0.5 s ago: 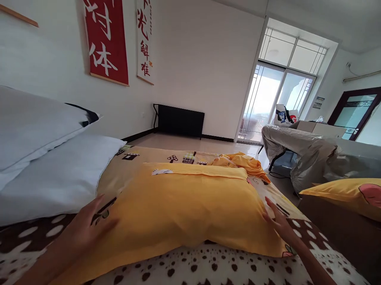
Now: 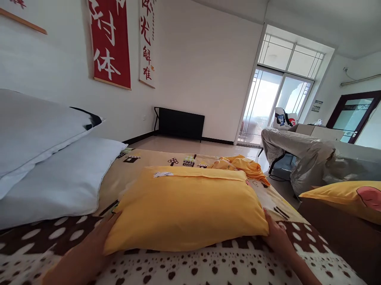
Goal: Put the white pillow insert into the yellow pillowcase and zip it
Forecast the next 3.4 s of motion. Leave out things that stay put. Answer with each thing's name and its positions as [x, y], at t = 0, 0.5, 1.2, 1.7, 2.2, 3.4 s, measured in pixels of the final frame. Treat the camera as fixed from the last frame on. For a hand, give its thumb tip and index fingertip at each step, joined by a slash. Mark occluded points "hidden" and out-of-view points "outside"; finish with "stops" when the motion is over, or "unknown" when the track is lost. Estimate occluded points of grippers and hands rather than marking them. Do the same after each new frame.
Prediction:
yellow pillow with rabbit print: [189, 207] [191, 165] [189, 205] [193, 203] [191, 233] [194, 230]
left hand: [116, 247]/[123, 210] [105, 129]/[107, 125] unknown
right hand: [263, 231]/[260, 210] [279, 152]/[278, 155] [252, 192]/[250, 193] [263, 200]/[259, 207] [262, 203]/[261, 198] [253, 202]/[250, 194]

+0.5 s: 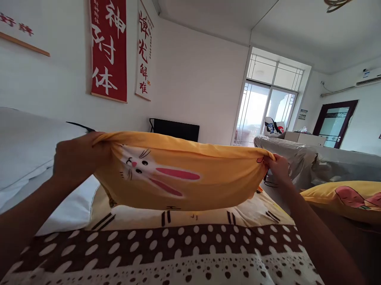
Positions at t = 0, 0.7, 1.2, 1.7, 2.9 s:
yellow pillow with rabbit print: [185, 173] [184, 213] [188, 210] [186, 239] [189, 237]
right hand: [263, 158]/[263, 161] [243, 197]/[243, 198] [253, 203]/[250, 211] [252, 206]/[252, 202] [245, 207]/[242, 199]

